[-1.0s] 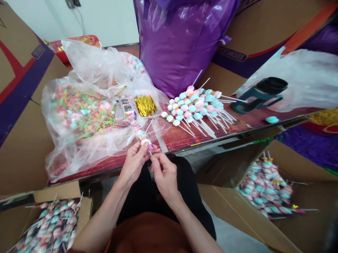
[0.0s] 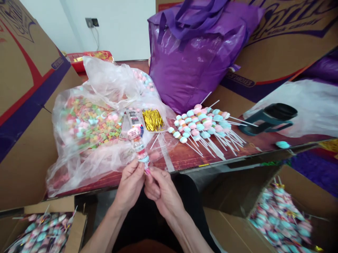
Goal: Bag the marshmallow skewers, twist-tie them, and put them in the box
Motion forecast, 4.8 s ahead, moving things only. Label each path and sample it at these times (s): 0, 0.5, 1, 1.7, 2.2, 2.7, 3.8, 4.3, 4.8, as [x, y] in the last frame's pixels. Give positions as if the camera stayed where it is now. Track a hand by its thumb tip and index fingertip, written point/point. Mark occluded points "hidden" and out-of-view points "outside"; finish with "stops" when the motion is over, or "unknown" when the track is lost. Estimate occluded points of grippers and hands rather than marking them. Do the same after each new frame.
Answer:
bagged marshmallow skewer: [140, 148] [135, 142] [137, 142] [161, 150] [169, 157] [161, 151] [195, 171] hidden hidden
clear printed candy bag: hidden hidden hidden hidden hidden hidden hidden [135, 124] [158, 151]
gold twist tie: hidden hidden hidden [146, 159] [154, 165] [162, 172] hidden hidden hidden
left hand: [147, 164]/[152, 161] [137, 156]/[136, 160] [137, 154]/[136, 156] [156, 162]/[152, 165] [164, 170]/[160, 172] [162, 168]/[156, 166] [208, 195]/[208, 206] [138, 122]/[138, 122] [160, 149]/[160, 149]
right hand: [149, 165]/[151, 183] [160, 119]/[159, 120] [166, 117]/[164, 121] [157, 164]/[157, 170] [165, 172]/[163, 174] [170, 173]/[160, 169] [200, 209]/[193, 205] [270, 197]/[263, 194] [164, 163]/[161, 157]

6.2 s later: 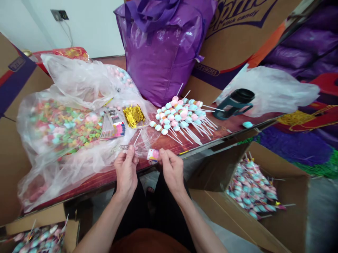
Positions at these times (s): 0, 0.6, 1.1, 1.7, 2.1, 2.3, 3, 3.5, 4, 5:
white and blue marshmallow skewer: [158, 128] [162, 136] [162, 160] [152, 160] [149, 160] [149, 160] [145, 158] [145, 154] [146, 151] [138, 152]
clear printed candy bag: [140, 153] [132, 146] [140, 151] [137, 152] [139, 149] [140, 149] [135, 147] [141, 148] [145, 150] [138, 152]
left hand: [135, 146]/[133, 152] [124, 140]/[125, 147] [134, 143]/[133, 147] [133, 144]/[133, 147] [143, 149]/[142, 147] [145, 149]/[145, 148] [143, 148]/[143, 152] [148, 152]/[151, 156] [145, 151]/[148, 152] [146, 156]/[149, 157]
right hand: [164, 149]/[163, 161] [176, 148]/[173, 151] [183, 171]/[179, 173] [170, 173]/[167, 176] [161, 176]/[159, 183] [159, 175]/[157, 180] [159, 175]/[153, 178] [158, 173]/[151, 173] [156, 167]/[153, 170] [148, 175]/[145, 180]

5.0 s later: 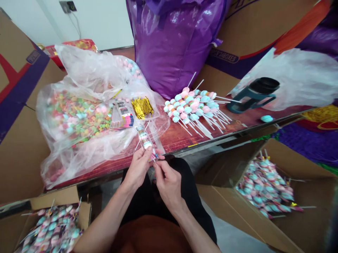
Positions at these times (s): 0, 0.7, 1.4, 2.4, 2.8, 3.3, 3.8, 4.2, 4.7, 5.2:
white and blue marshmallow skewer: [146, 142] [115, 133] [122, 125] [149, 136] [154, 140] [148, 136] [155, 141] [169, 147] hidden hidden
clear printed candy bag: [146, 142] [115, 133] [122, 125] [149, 136] [154, 140] [148, 136] [155, 141] [169, 147] hidden hidden
clear printed candy bag: hidden hidden hidden hidden hidden hidden hidden hidden [122, 113] [130, 113]
gold twist tie: hidden hidden [144, 117] [141, 148] [145, 151] [150, 155] [155, 159] [163, 163] hidden hidden
left hand: [155, 145]/[157, 147] [122, 143]/[128, 142] [123, 139]/[123, 144] [145, 147]/[142, 151] [149, 151]/[149, 152] [149, 151]/[147, 150] [147, 142]/[160, 151] [167, 153]/[169, 161] [130, 113]/[131, 113] [135, 129]/[134, 133]
right hand: [156, 164]/[153, 169] [130, 146]/[134, 157] [145, 105]/[144, 105] [148, 149]/[148, 153] [152, 151]/[150, 152] [155, 155]/[145, 151] [163, 154]/[159, 159] [174, 164]/[166, 166] unknown

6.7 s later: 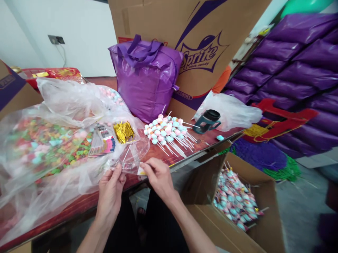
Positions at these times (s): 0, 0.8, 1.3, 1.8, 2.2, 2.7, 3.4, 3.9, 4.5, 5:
pink and blue marshmallow skewer: hidden [144, 165] [137, 172] [134, 174] [133, 172] [139, 174] [143, 168] [150, 175] [132, 172] [129, 173]
clear printed candy bag: [127, 167] [110, 161] [118, 165] [122, 166] [126, 163] [135, 163] [140, 165] [144, 167] [127, 164] [123, 166]
left hand: [123, 165]/[119, 169] [104, 157]/[104, 164] [112, 159]/[113, 160] [127, 162]/[128, 163] [129, 160]/[131, 163] [137, 162]/[139, 166] unknown
right hand: [145, 160]/[148, 170] [164, 179]/[161, 179] [161, 185]/[157, 188] [153, 192]/[150, 197] [149, 193]/[147, 203] [149, 193]/[145, 202] [150, 191]/[148, 194] [164, 197]/[160, 205] [146, 189]/[143, 198] [144, 191]/[142, 200]

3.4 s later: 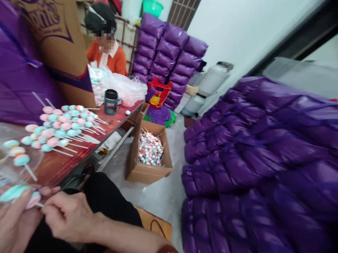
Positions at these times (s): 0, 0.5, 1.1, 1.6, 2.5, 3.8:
pink and blue marshmallow skewer: [18, 194] [30, 196] outside outside outside outside
clear printed candy bag: [5, 196] [17, 192] outside outside outside outside
right hand: [47, 211]/[46, 215] [59, 205]/[59, 216] [28, 217]/[33, 230] [28, 221]/[32, 232] [11, 221]/[7, 224] outside

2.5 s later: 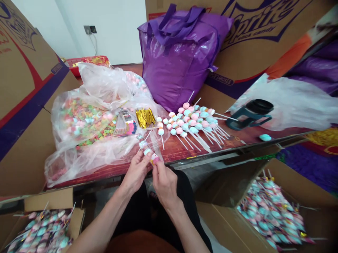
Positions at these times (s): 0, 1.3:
pink and blue marshmallow skewer: [148, 152] [118, 139]
clear printed candy bag: [146, 149] [118, 139]
left hand: [152, 152]/[152, 150] [119, 149]/[122, 153]
right hand: [156, 165]/[152, 164] [147, 121]/[146, 123]

